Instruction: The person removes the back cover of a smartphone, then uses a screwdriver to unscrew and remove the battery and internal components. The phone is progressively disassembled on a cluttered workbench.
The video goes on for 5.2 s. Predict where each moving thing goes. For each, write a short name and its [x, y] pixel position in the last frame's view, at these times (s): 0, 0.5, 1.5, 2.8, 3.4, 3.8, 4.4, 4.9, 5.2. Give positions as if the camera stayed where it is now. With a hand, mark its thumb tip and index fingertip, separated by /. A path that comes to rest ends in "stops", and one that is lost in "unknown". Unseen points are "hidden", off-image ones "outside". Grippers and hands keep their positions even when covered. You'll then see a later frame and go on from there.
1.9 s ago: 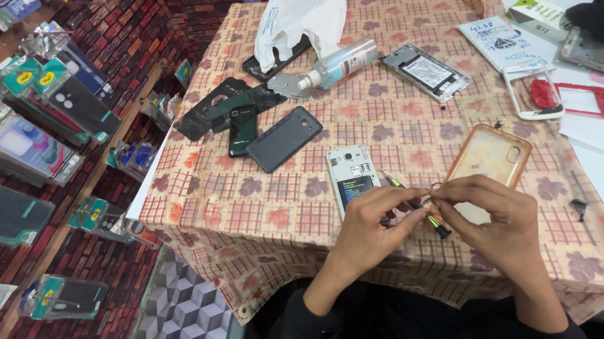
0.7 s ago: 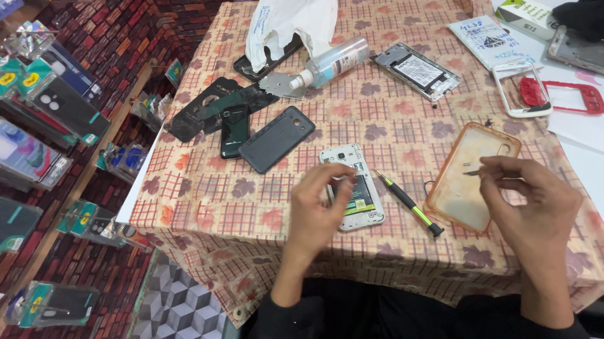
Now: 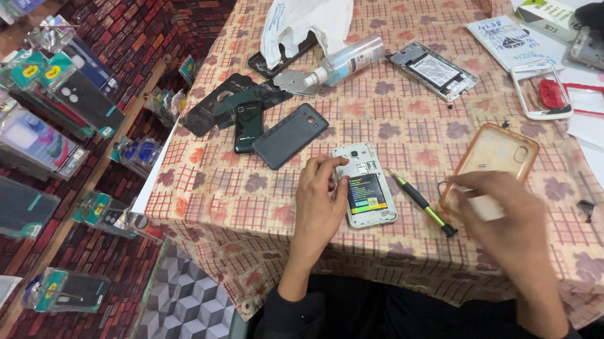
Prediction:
black phone battery: [367, 193] [367, 193] [364, 197] [358, 195] [366, 191] [366, 190] [365, 169] [398, 126] [397, 133]
left hand: [343, 178]/[345, 163] [338, 180]/[343, 162] [337, 186]/[346, 168] [347, 201]/[346, 174] [345, 203]/[348, 170] [345, 201]/[345, 167] [376, 212]/[326, 146] [379, 231]/[329, 149] [378, 228]/[358, 188]
right hand: [460, 194]/[457, 177] [385, 193]/[369, 169] [361, 221]/[377, 174] [383, 209]/[350, 168] [368, 210]/[358, 159] [373, 214]/[355, 156] [380, 159]/[370, 145] [412, 122]/[409, 109] [408, 127]/[407, 122]

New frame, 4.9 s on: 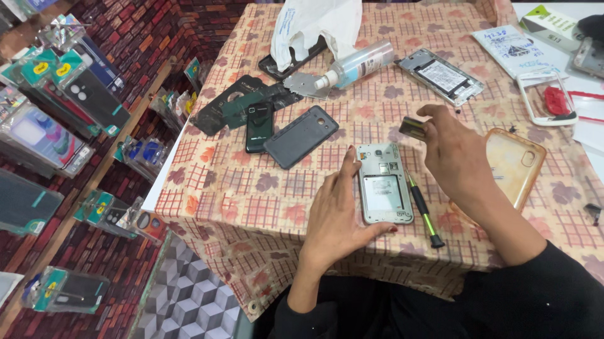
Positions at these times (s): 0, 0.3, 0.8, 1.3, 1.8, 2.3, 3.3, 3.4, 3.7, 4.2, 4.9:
green and black screwdriver: [423, 209] [423, 209] [423, 209] [423, 209] [423, 209] [423, 209] [423, 209] [423, 209] [423, 209] [423, 209] [412, 180]
left hand: [393, 232]/[345, 150] [391, 229]/[371, 189] [366, 205]/[358, 193] [364, 203]/[358, 191] [383, 221]/[363, 200] [383, 221]/[362, 189] [377, 224]/[366, 168] [378, 225]/[366, 169] [374, 225]/[362, 171] [378, 221]/[366, 196] [383, 233]/[365, 208]
right hand: [428, 126]/[425, 113] [422, 131]/[422, 126] [434, 127]/[431, 118] [430, 133]/[430, 122] [418, 161]/[413, 142] [394, 161]/[388, 137] [400, 163]/[383, 141] [398, 163]/[383, 141] [397, 165]/[380, 143] [418, 180]/[408, 159] [422, 219]/[416, 192]

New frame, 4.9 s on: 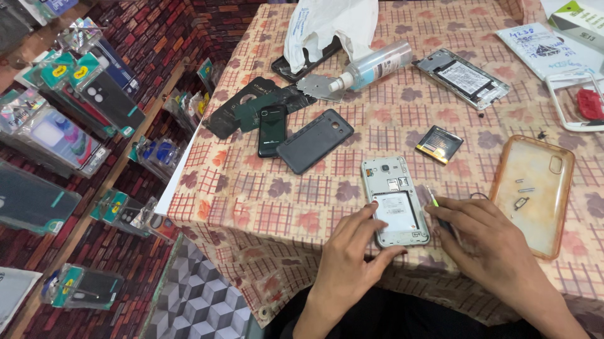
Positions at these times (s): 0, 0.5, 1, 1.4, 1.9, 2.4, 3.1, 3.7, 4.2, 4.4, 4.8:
green and black screwdriver: [444, 218] [484, 217] [512, 225] [466, 201] [463, 208] [469, 209] [466, 209] [470, 208] [573, 201] [581, 207] [597, 206]
left hand: [400, 251]/[381, 223] [391, 253]/[382, 232] [394, 252]/[386, 220] [407, 251]/[403, 215] [419, 250]/[411, 230] [418, 250]/[411, 231] [419, 250]/[410, 231] [421, 250]/[413, 231] [458, 256]/[450, 227] [525, 281]/[507, 224] [531, 271]/[510, 221]
right hand: [442, 235]/[436, 207] [498, 224]/[478, 195] [499, 234]/[484, 213] [464, 216]/[513, 172] [456, 223]/[502, 192] [463, 220]/[511, 189] [461, 219]/[507, 190] [466, 219]/[513, 186] [559, 207]/[569, 199] [568, 212]/[602, 199] [580, 212]/[596, 202]

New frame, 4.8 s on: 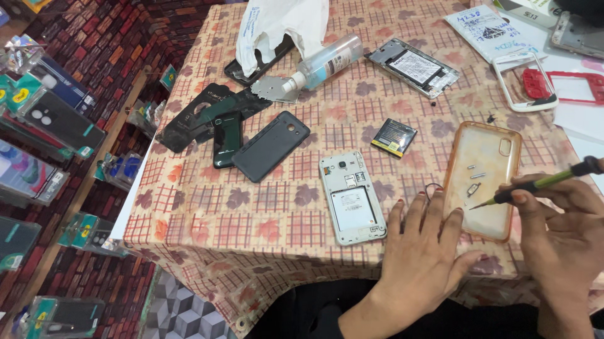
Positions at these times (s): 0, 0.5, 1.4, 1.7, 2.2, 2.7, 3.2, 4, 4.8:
green and black screwdriver: [535, 186] [435, 215] [380, 216] [383, 215] [383, 216] [378, 225] [416, 211] [564, 198] [436, 232]
left hand: [479, 257]/[457, 208] [361, 242]/[365, 226] [353, 249]/[357, 230] [353, 248]/[358, 230] [355, 251]/[356, 231] [348, 246]/[354, 224] [356, 254]/[364, 235] [459, 236]/[469, 221] [345, 240]/[347, 226]
right hand: [518, 193]/[531, 182] [424, 224]/[482, 194] [385, 234]/[402, 198] [382, 230]/[401, 188] [389, 232]/[400, 198] [381, 252]/[397, 212] [423, 222]/[451, 186] [570, 203]/[582, 189] [427, 245]/[487, 217]

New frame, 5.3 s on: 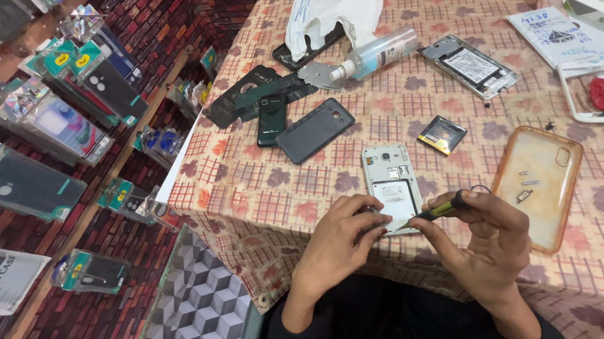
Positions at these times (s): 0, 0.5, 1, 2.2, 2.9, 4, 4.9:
green and black screwdriver: [433, 213] [430, 211] [430, 212] [424, 219] [467, 206] outside [524, 232]
left hand: [380, 231]/[387, 221] [379, 232]/[387, 221] [379, 232]/[387, 221] [382, 233]/[389, 221] [388, 238]/[390, 229] [519, 217]/[523, 200] [372, 220]/[390, 208]
right hand: [422, 226]/[473, 196] [418, 226]/[470, 195] [417, 228]/[468, 198] [433, 232]/[455, 202] [469, 214]/[520, 184] outside [525, 239]/[590, 215]

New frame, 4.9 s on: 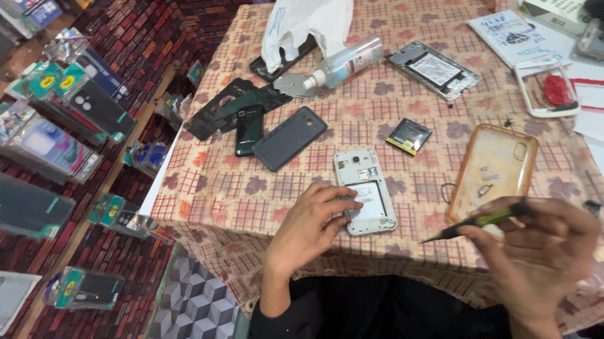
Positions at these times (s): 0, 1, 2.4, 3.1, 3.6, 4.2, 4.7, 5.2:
green and black screwdriver: [477, 222] [388, 206] [377, 210] [374, 212] [380, 207] [402, 199] [425, 203] [440, 205]
left hand: [341, 220]/[357, 207] [350, 225]/[358, 217] [356, 230]/[359, 218] [357, 229]/[359, 219] [357, 229]/[358, 219] [358, 234]/[356, 222] [352, 240]/[361, 225] [360, 232]/[362, 217]
right hand: [479, 228]/[532, 202] [383, 220]/[419, 188] [378, 227]/[396, 191] [374, 233]/[392, 200] [388, 218]/[401, 191] [409, 208]/[429, 180] [432, 212]/[454, 186] [449, 212]/[475, 186]

